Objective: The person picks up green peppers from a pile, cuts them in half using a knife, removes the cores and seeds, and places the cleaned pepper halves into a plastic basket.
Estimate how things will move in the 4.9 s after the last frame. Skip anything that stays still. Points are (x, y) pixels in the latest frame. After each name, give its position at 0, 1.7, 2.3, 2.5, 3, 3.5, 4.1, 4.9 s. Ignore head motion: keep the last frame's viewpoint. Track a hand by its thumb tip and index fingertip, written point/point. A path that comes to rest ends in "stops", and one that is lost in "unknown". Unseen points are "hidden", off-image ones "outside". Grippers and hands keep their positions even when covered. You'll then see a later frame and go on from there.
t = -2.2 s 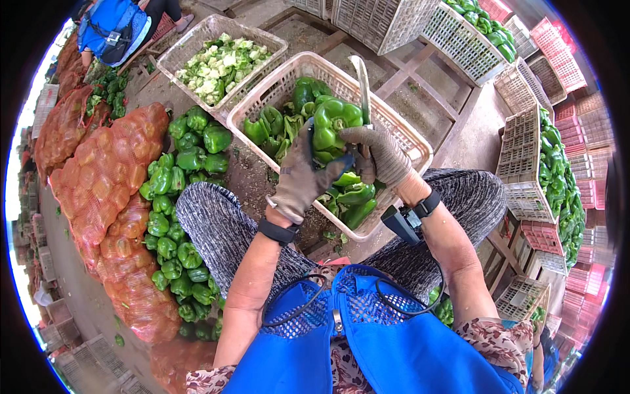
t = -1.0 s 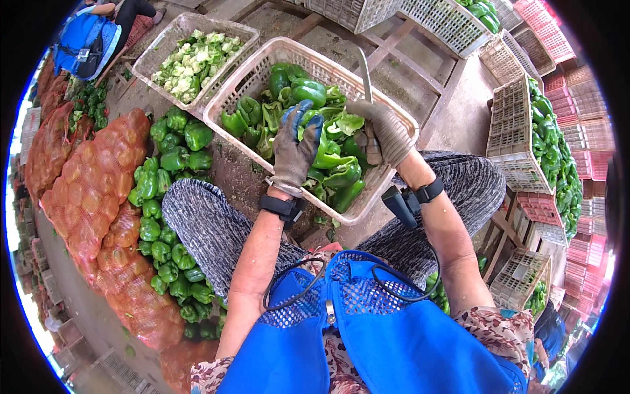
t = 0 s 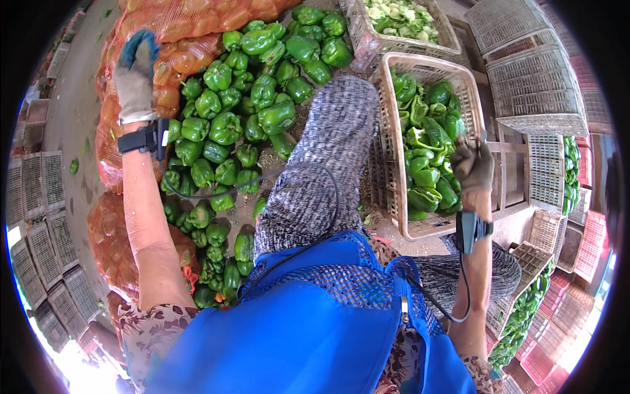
curved knife: (482, 136) (449, 146) (473, 132) (474, 131) hidden hidden (420, 162) (416, 173)
green bell pepper: hidden (437, 112) (458, 168) (453, 169) (455, 172) (433, 171) (407, 158) (401, 160)
left hand: (146, 41)/(151, 33) (435, 140)/(435, 77) (467, 122)/(476, 119) (479, 31)/(487, 20) (428, 195)/(465, 138) (430, 191)/(437, 150) (405, 152)/(408, 147) (400, 158)/(403, 144)
right hand: (478, 137)/(464, 137) (473, 128)/(449, 119) (486, 172)/(460, 152) (492, 177)/(468, 152) (475, 178)/(449, 161) (449, 178)/(429, 178) (422, 186)/(427, 171) (425, 171)/(412, 176)

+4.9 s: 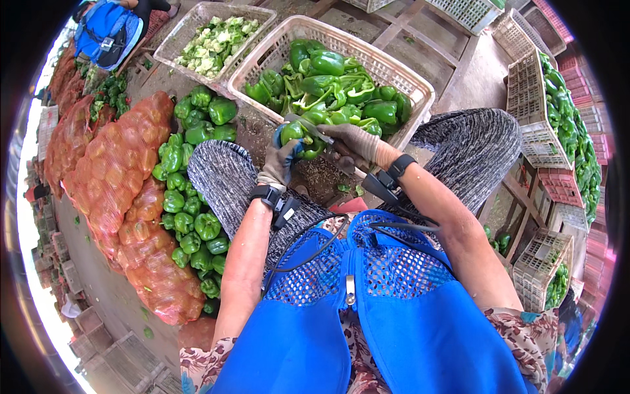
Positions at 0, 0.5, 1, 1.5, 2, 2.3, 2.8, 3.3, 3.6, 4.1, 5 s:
curved knife: (317, 135) (361, 126) (407, 94) (367, 83) (358, 73) (347, 80) (346, 65) (343, 74) (400, 33) (407, 34) (346, 57)
green bell pepper: (303, 138) (309, 144) (321, 82) (348, 101) (337, 97) (332, 107) (327, 98) (341, 115) (384, 51) (383, 59) (333, 91)
left hand: (297, 139)/(296, 125) (295, 140)/(315, 127) (290, 84)/(323, 63) (353, 115)/(347, 86) (333, 108)/(347, 93) (336, 111)/(337, 96) (318, 89)/(323, 85) (328, 99)/(334, 95) (349, 78)/(333, 67) (364, 88)/(369, 87) (320, 83)/(327, 80)
right hand: (321, 126)/(318, 140) (367, 117)/(355, 129) (421, 96)/(397, 96) (366, 105)/(363, 105) (349, 98)/(356, 98) (341, 109)/(346, 105) (332, 103)/(340, 98) (339, 98)/(334, 105) (396, 43)/(383, 45) (398, 47)/(387, 50) (332, 73)/(330, 71)

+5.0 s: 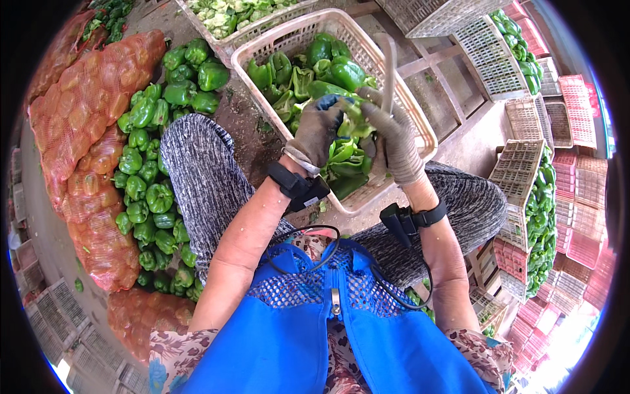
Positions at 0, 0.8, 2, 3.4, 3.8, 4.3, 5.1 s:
curved knife: (388, 94) (385, 77) (344, 148) (325, 110) (374, 124) (368, 126) (397, 128)
green bell pepper: hidden hidden (173, 142) (311, 110) (335, 149) (340, 146) (352, 137)
left hand: (340, 100)/(348, 99) (360, 129)/(342, 92) (182, 143)/(172, 161) (304, 124)/(317, 99) (337, 160)/(343, 129) (327, 161)/(340, 136) (323, 134)/(327, 119)
right hand: (368, 106)/(361, 97) (369, 91)/(361, 98) (340, 167)/(335, 171) (335, 144)/(359, 105) (379, 125)/(367, 129) (362, 152)/(352, 148) (370, 138)/(370, 131)

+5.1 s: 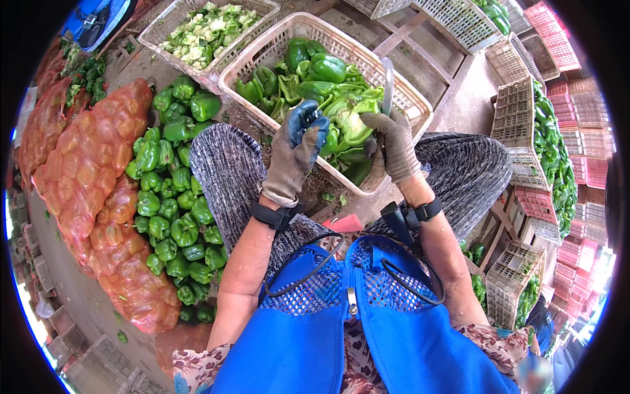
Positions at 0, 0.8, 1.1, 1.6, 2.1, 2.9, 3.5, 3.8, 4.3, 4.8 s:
curved knife: (387, 100) (364, 109) (375, 110) (371, 126) (404, 121) (395, 118) (390, 120) (395, 107) (394, 87) (388, 91)
green bell pepper: (349, 120) (339, 127) (340, 131) (347, 136) (369, 148) (317, 122) (362, 142) (360, 127) (370, 107) (375, 115)
left hand: (322, 124)/(322, 110) (341, 128)/(336, 115) (341, 141)/(339, 130) (350, 144)/(340, 125) (361, 157)/(359, 135) (319, 126)/(321, 117) (356, 162)/(361, 131) (342, 127)/(338, 117) (349, 98)/(353, 93) (352, 104)/(359, 103)
right hand: (366, 117)/(364, 110) (353, 142)/(359, 114) (358, 141)/(352, 127) (356, 162)/(360, 132) (399, 149)/(386, 143) (391, 142)/(393, 145) (375, 131)/(371, 137) (374, 126)/(370, 121) (384, 99)/(379, 106) (372, 115)/(370, 98)

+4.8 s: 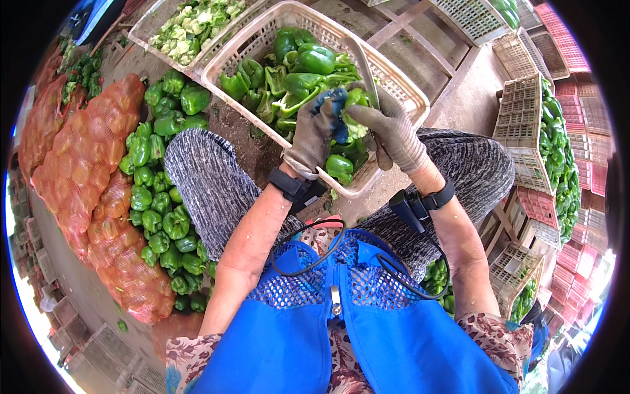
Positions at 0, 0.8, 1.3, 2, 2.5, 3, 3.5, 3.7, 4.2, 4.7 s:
curved knife: (369, 86) (345, 95) outside (272, 96) (304, 220) (241, 85) (291, 83) (297, 92) (292, 127) (288, 123)
green bell pepper: (355, 112) (338, 116) hidden hidden hidden hidden hidden hidden hidden hidden
green bell pepper: hidden hidden hidden (177, 215) (173, 211) (213, 133) (265, 119) (265, 128) (275, 130) (274, 127)
left hand: (330, 101)/(341, 98) (320, 99)/(327, 95) (170, 115)/(167, 101) (193, 221)/(169, 207) (172, 204)/(161, 203) (230, 171)/(189, 94) (249, 128)/(262, 114) (260, 132)/(262, 121) (266, 132)/(270, 124) (268, 130)/(270, 124)
right hand: (350, 113)/(351, 93) (333, 121)/(341, 82) outside (341, 152)/(331, 154) (320, 241)/(311, 231) (264, 96)/(252, 112) (296, 103)/(292, 102) (296, 125)/(303, 103) (309, 154)/(306, 115) (301, 141)/(305, 118)

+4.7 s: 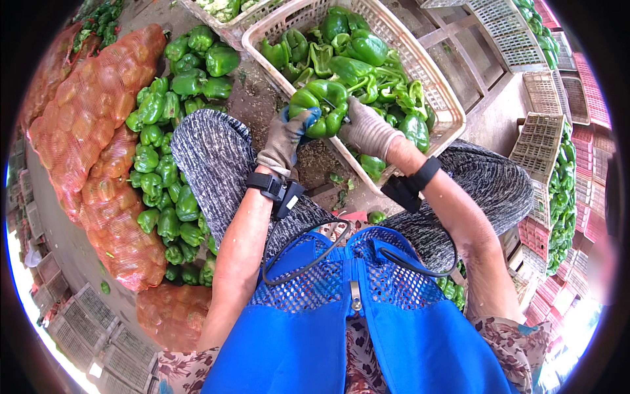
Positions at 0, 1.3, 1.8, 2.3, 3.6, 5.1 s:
curved knife: (332, 106) (384, 46) (340, 96) (349, 75) (375, 62) (370, 35)
green bell pepper: (319, 108) (316, 117) (337, 129) (341, 112) (352, 87) (368, 88)
left hand: (313, 110)/(313, 104) (291, 119)/(314, 94) (332, 131)/(332, 98) (345, 115)/(339, 83) (343, 73)/(347, 57) (349, 70)/(357, 67)
right hand: (343, 128)/(349, 105) (380, 79)/(375, 79) (353, 149)/(352, 129) (352, 129)/(354, 120) (369, 91)/(373, 98) (371, 57)/(369, 75)

